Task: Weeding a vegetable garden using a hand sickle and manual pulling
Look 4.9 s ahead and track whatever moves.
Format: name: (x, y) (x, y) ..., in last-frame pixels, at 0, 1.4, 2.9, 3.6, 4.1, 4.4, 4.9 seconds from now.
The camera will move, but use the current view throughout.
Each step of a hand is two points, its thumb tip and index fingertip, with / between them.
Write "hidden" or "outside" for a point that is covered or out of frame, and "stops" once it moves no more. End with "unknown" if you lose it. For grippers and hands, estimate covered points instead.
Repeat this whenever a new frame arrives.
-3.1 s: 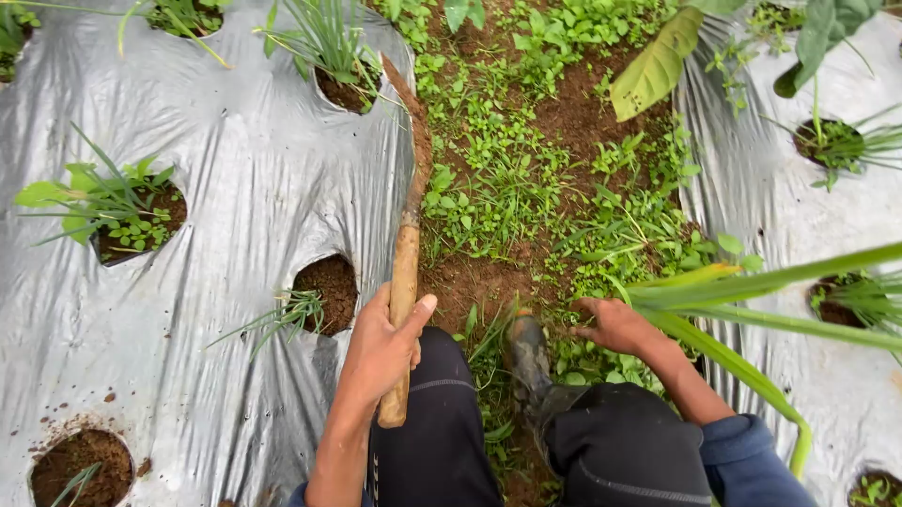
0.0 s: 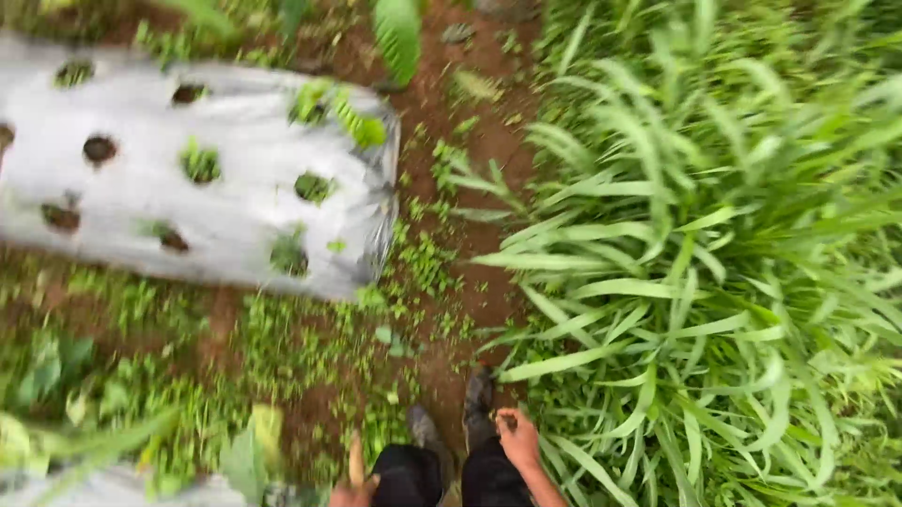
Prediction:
hand sickle with wooden handle: hidden (412, 362) (457, 317) (441, 325) (436, 332) (434, 332) (435, 370)
right hand: (499, 416)/(498, 412) (464, 332)/(468, 327) (497, 295)/(501, 285) (468, 279)/(472, 269) (475, 291)/(476, 282) (467, 316)/(471, 306) (482, 306)/(480, 313)

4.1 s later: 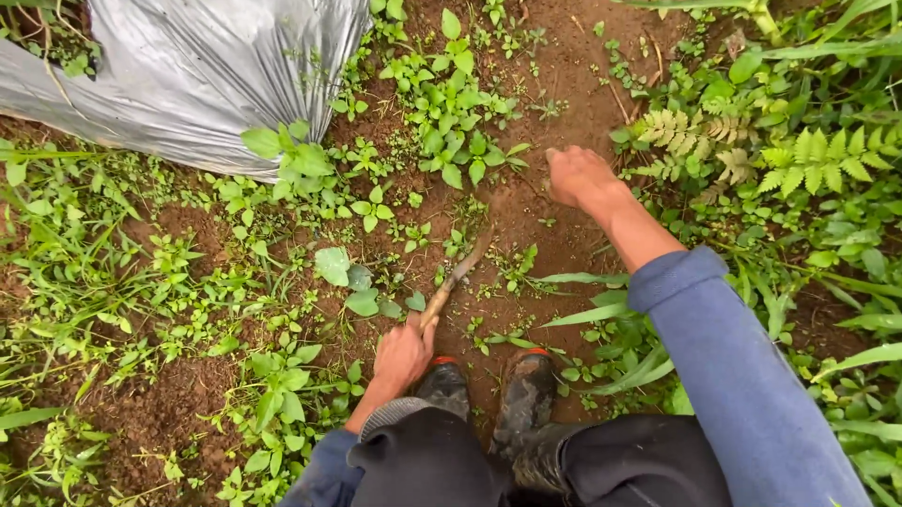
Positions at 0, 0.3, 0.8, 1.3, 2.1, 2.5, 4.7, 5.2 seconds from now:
hand sickle with wooden handle: (451, 280) (447, 278) (441, 360) (456, 337) (437, 342) (439, 335) (430, 346) (419, 318)
left hand: (439, 327)/(425, 342) (437, 322)/(424, 335) (418, 395)/(399, 392) (435, 369)/(414, 370) (424, 373)/(404, 379) (424, 368)/(410, 382) (414, 388)/(399, 390) (407, 370)/(397, 356)
right hand: (552, 197)/(553, 178) (528, 251)/(537, 231) (562, 232)/(555, 249) (567, 241)/(571, 239) (552, 219)/(559, 241) (544, 246)/(552, 246) (545, 267)/(539, 260) (515, 332)/(524, 323)

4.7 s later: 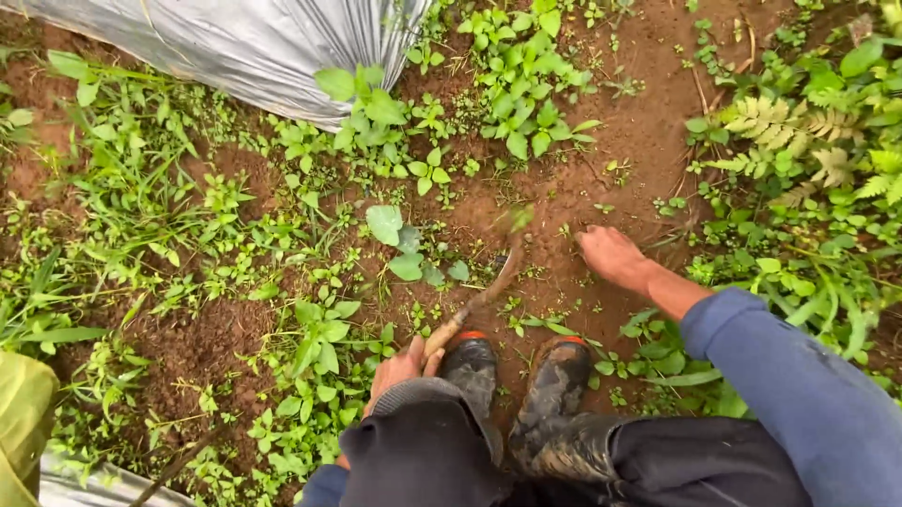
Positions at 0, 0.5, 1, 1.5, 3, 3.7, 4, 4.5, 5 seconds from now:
hand sickle with wooden handle: (461, 315) (455, 285) (375, 336) (415, 356) (420, 330) (424, 328) (435, 337) (447, 324) (372, 362)
weed with broad blue-green leaves: (404, 244) (404, 244) (404, 244) (418, 245) (431, 240) (437, 263) (440, 248) (496, 237) (593, 154)
left hand: (440, 355)/(424, 355) (437, 336)/(428, 321) (385, 381)/(380, 377) (409, 408)/(396, 411) (422, 356)/(414, 383) (423, 357)/(424, 341) (397, 446)/(400, 437) (436, 364)/(417, 383) (365, 411)/(351, 428)
right hand: (590, 250)/(583, 242) (548, 313)/(559, 305) (485, 269)/(491, 263) (447, 229)/(442, 229) (461, 247)/(470, 248) (464, 261)/(466, 263) (473, 259)/(490, 268) (541, 244)/(559, 245) (621, 170)/(636, 172)

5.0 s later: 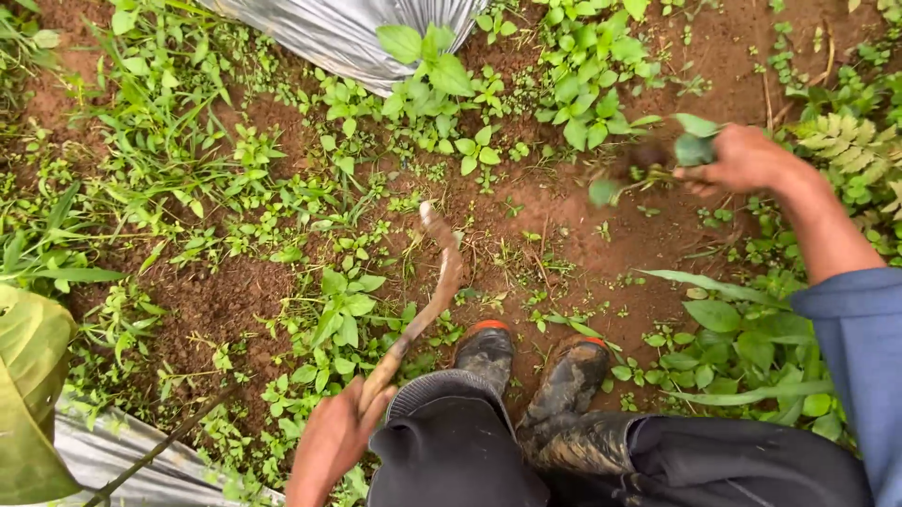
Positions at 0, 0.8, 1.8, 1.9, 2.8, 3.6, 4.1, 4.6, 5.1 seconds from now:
hand sickle with wooden handle: (402, 345) (482, 261) (464, 210) (456, 215) (450, 194) (470, 231) (469, 231) (475, 225) (481, 221)
leafy bright green weed clump: (589, 77) (589, 77) (589, 77) (589, 77) (615, 66) outside stops
left hand: (393, 394)/(375, 409) (467, 300)/(454, 303) (457, 252)/(442, 267) (452, 251)/(435, 267) (397, 191)/(380, 215) (441, 255)/(429, 243) (441, 256)/(432, 243) (447, 251)/(437, 239) (453, 248)/(440, 236)
right hand: (682, 178)/(697, 182) (579, 127)/(583, 102) (583, 119)/(578, 112) (568, 60)/(547, 21) (621, 84)/(622, 87) (688, 120)/(691, 129) (582, 67)/(596, 54) (654, 110)/(666, 126) (570, 107)/(569, 94)

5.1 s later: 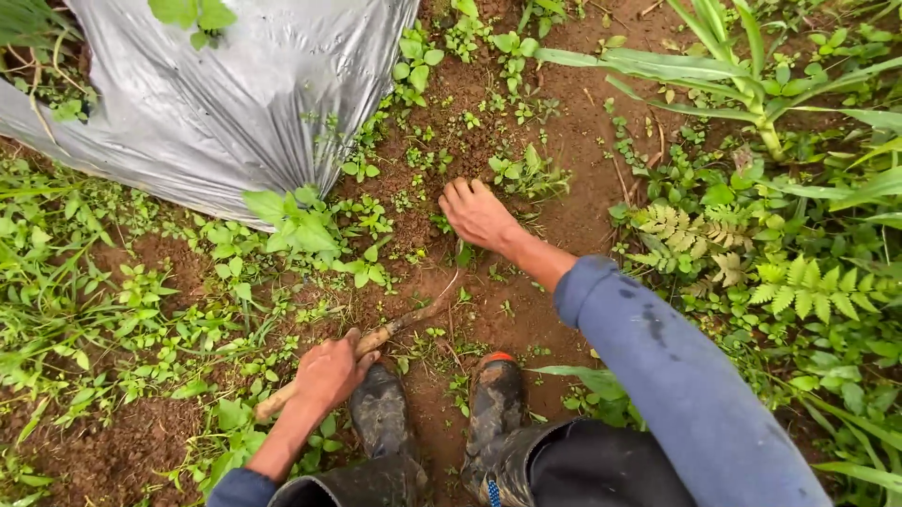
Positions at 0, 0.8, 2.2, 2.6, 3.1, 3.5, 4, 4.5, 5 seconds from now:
hand sickle with wooden handle: (392, 328) (392, 326) (421, 326) (458, 276) (439, 264) (454, 271) (470, 292) (472, 248) (480, 230)
leafy bright green weed clump: (528, 177) (528, 177) (528, 177) (532, 172) (529, 160) (529, 160) (557, 145) (564, 133) (564, 133)
left hand: (366, 362)/(354, 349) (367, 358)/(358, 351) (399, 349)/(388, 345) (437, 298)/(425, 303) (418, 305)/(408, 312) (440, 296)/(427, 299) (457, 313)/(447, 319) (464, 273)/(458, 290) (478, 249)/(475, 267)
right hand: (457, 214)/(455, 201) (430, 208)/(436, 203) (511, 220)/(511, 229) (554, 204)/(564, 193) (536, 198)/(543, 199) (556, 203)/(538, 167) (574, 197)/(563, 197) (582, 202)/(582, 210) (574, 230)/(575, 212)

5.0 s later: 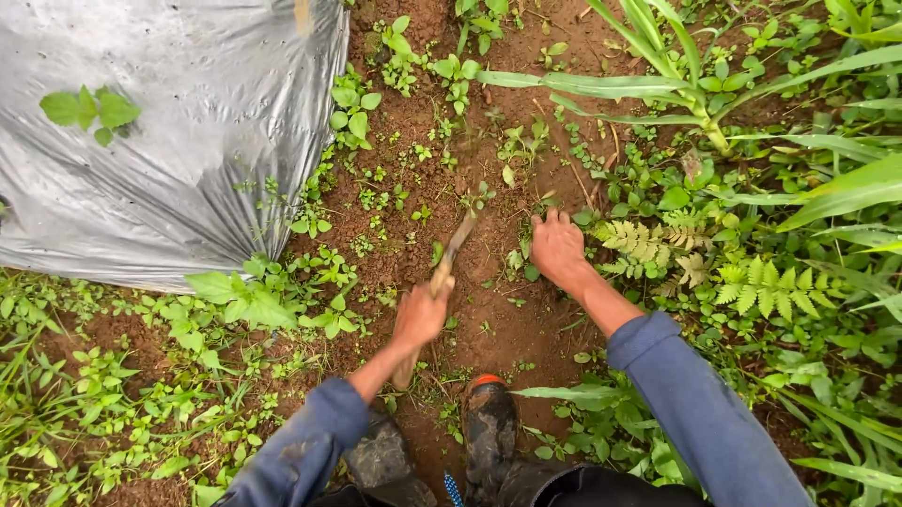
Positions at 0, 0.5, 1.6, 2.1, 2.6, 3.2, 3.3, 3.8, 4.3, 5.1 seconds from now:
hand sickle with wooden handle: (447, 259) (451, 263) (448, 294) (411, 286) (437, 316) (434, 308) (439, 322) (429, 303) (436, 331) (371, 344)
left hand: (446, 279)/(447, 296) (454, 291)/(455, 311) (435, 330)/(429, 329) (413, 318)/(414, 314) (430, 347)/(427, 346) (429, 334)/(426, 344) (431, 351)/(428, 364) (419, 324)/(419, 357) (420, 357)/(420, 394) (377, 395)/(363, 406)
right hand: (541, 243)/(540, 223) (533, 248)/(535, 233) (509, 251)/(517, 261) (498, 249)/(506, 273) (485, 285)/(497, 295) (504, 297)/(513, 305) (510, 302)/(517, 308) (515, 292)/(518, 302) (514, 275)/(518, 280) (461, 233)/(467, 246)

